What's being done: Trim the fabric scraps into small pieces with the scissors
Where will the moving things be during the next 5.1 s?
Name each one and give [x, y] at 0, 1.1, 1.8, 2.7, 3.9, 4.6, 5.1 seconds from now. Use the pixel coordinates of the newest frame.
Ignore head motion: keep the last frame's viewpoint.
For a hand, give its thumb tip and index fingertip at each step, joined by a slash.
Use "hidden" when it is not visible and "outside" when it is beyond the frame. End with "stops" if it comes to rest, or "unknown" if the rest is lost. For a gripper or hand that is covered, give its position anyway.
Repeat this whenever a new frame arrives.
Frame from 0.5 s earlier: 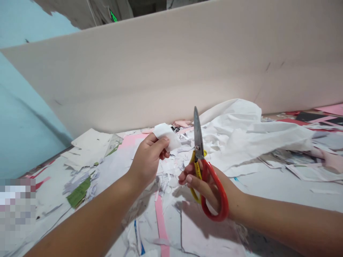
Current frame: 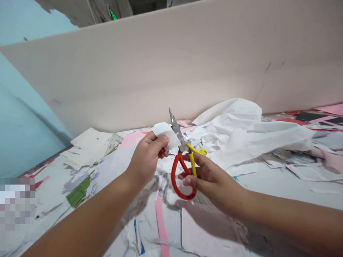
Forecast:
red and yellow handled scissors: [184, 151] [191, 171] [198, 174] stops
small white fabric scrap: [167, 135] [153, 126] [159, 126] [167, 131] [166, 134] [164, 133] [168, 134]
left hand: [167, 137]/[166, 142] [155, 129]/[155, 132] [163, 133]/[163, 135] [171, 137]/[170, 141] [168, 133]/[168, 141] [167, 133]/[171, 143] [174, 139]/[174, 147]
right hand: [185, 176]/[184, 160] [186, 184]/[188, 175] [201, 181]/[194, 186] [195, 178]/[192, 187] [194, 179]/[199, 193] [191, 181]/[198, 196] [194, 189]/[189, 188]

